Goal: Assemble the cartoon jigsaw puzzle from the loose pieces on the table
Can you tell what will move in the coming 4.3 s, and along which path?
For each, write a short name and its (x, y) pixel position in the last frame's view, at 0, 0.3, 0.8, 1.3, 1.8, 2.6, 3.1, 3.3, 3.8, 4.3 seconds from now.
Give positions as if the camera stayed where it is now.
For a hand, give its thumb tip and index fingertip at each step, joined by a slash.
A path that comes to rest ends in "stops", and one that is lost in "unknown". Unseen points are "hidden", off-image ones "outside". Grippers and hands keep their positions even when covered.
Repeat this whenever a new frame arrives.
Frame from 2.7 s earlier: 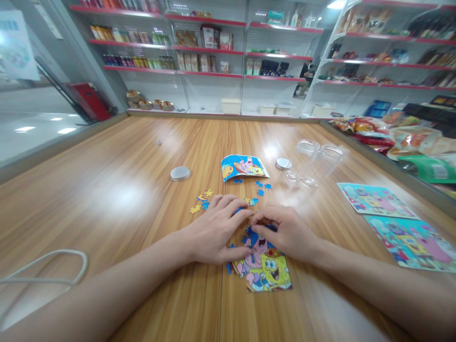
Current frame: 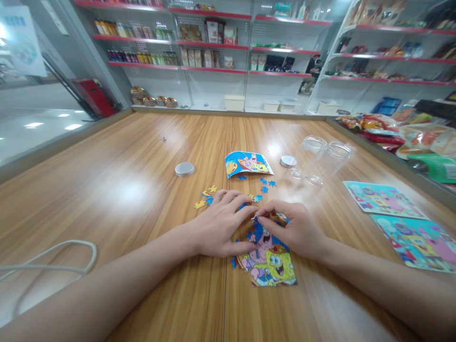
blue jigsaw piece: (255, 220) (254, 228) (251, 229) (250, 231) (250, 235) stops
left hand: (256, 251)/(259, 214) (256, 250)/(259, 214) (257, 251)/(260, 215) (257, 250)/(258, 217) (255, 249)/(258, 216) (247, 228)/(252, 205) (204, 182)/(209, 186) (218, 195)/(222, 196) (233, 212)/(231, 207) (228, 209)/(233, 206)
right hand: (262, 219)/(257, 219) (261, 223)/(249, 223) (259, 227)/(251, 227) (257, 231)/(254, 229) (255, 238)/(254, 230) (269, 208)/(267, 210) (281, 191)/(278, 191) (279, 193)/(276, 193) (277, 198)/(273, 199) (275, 200)/(272, 201)

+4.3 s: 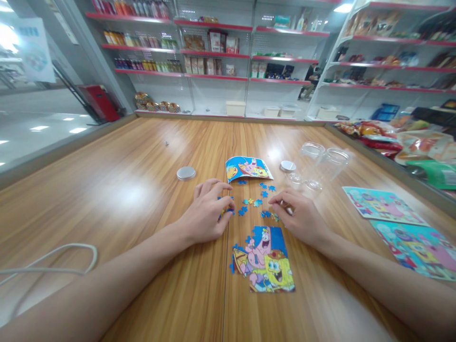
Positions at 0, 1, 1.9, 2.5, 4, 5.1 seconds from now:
plain blue jigsaw piece: (232, 211) (245, 223) (244, 221) stops
blue jigsaw piece with pale stripe: hidden hidden hidden (217, 212) (229, 206) (235, 213)
left hand: (228, 213)/(233, 211) (242, 221)/(243, 223) (243, 218)/(248, 219) (202, 187)/(209, 186) (230, 205)/(228, 205) (229, 213)/(231, 216)
right hand: (275, 205)/(271, 205) (264, 222)/(260, 219) (263, 223)/(257, 223) (273, 212)/(269, 209) (269, 220)/(265, 220) (270, 221)/(265, 220)

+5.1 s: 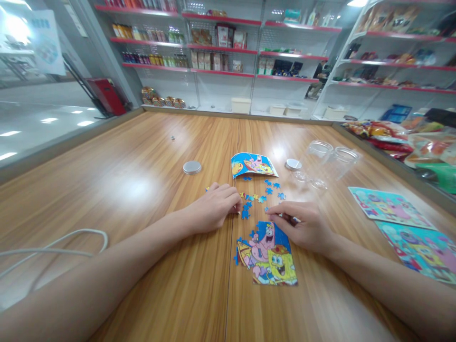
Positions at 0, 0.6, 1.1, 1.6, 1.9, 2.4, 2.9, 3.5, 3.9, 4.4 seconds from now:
blue jigsaw piece with pale stripe: (239, 208) (257, 224) (254, 234) (255, 232) (256, 231) (257, 227) (259, 228) (264, 232) (262, 231) (259, 228)
left hand: (233, 207)/(236, 211) (257, 234)/(257, 230) (255, 256)/(254, 256) (256, 255)/(256, 257) (256, 255)/(262, 254) (244, 231)/(253, 233) (247, 243)/(256, 241) (250, 258)/(263, 242) (250, 259)/(263, 242) (225, 188)/(233, 184)
right hand: (274, 217)/(269, 216) (268, 223)/(260, 218) (263, 226)/(263, 228) (261, 228)/(261, 230) (281, 221)/(266, 216) (278, 233)/(265, 238) (279, 235)/(270, 242) (284, 229)/(277, 241) (285, 230)/(282, 242) (292, 219)/(285, 231)

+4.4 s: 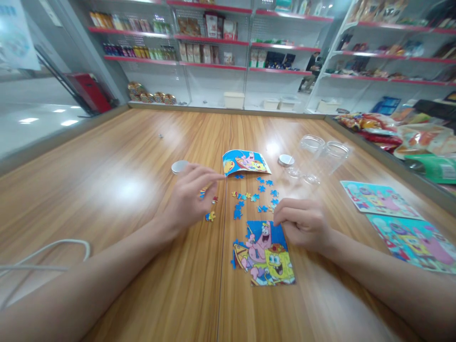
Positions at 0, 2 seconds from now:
left hand: (215, 188)/(223, 183) (233, 215)/(241, 211)
right hand: (285, 218)/(278, 230) (263, 207)/(256, 202)

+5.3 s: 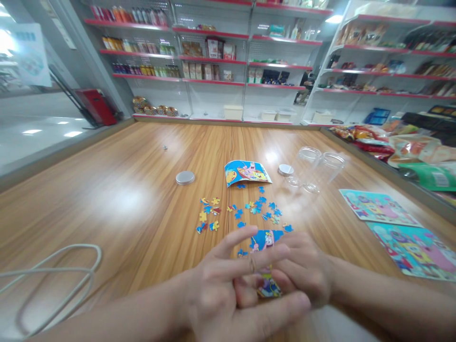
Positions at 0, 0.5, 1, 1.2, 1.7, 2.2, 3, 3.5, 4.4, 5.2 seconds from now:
blue patterned jigsaw piece: (201, 228) (201, 228) (204, 228) (208, 229) (207, 233) (222, 260) (235, 249) (243, 243) (242, 248) (242, 248)
left hand: (258, 284)/(286, 293) (203, 189)/(203, 186) (198, 231)/(207, 229) (202, 232)/(211, 231) (201, 234)/(208, 233) (216, 264)/(220, 263) (241, 279)/(246, 268) (237, 270)/(238, 272) (211, 189)/(207, 192) (208, 211)/(223, 207)
right hand: (277, 277)/(280, 288) (278, 238)/(278, 258) (264, 257)/(272, 267) (262, 253)/(268, 258) (261, 255)/(264, 258) (261, 254)/(269, 260) (261, 253)/(265, 257) (260, 254)/(264, 257) (260, 260)/(267, 264) (279, 239)/(272, 241)

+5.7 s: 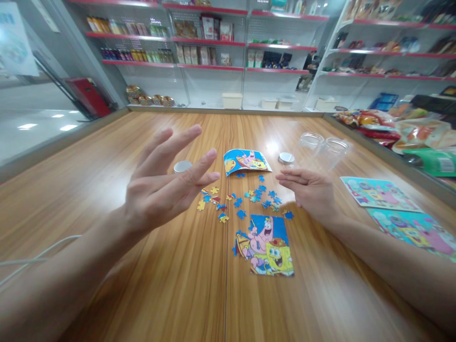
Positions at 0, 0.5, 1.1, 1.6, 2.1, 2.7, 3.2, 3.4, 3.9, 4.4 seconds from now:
red patterned jigsaw piece: (215, 200) (215, 200) (215, 200) (216, 202) (242, 259) (245, 270) (246, 267) (246, 273) (248, 274) (245, 280)
left hand: (207, 178)/(211, 162) (206, 179)/(204, 163) (213, 197)/(222, 194) (220, 200)/(221, 204) (255, 250)/(247, 248) (245, 264)/(245, 267) (249, 276)/(246, 267) (248, 278)/(248, 278) (248, 277)/(251, 278) (244, 277)/(246, 277)
right hand: (281, 179)/(280, 172) (280, 180)/(278, 186) (279, 183)/(277, 190) (266, 237)/(262, 231) (267, 236)/(263, 233) (266, 236)/(264, 234) (264, 249)/(256, 238) stops

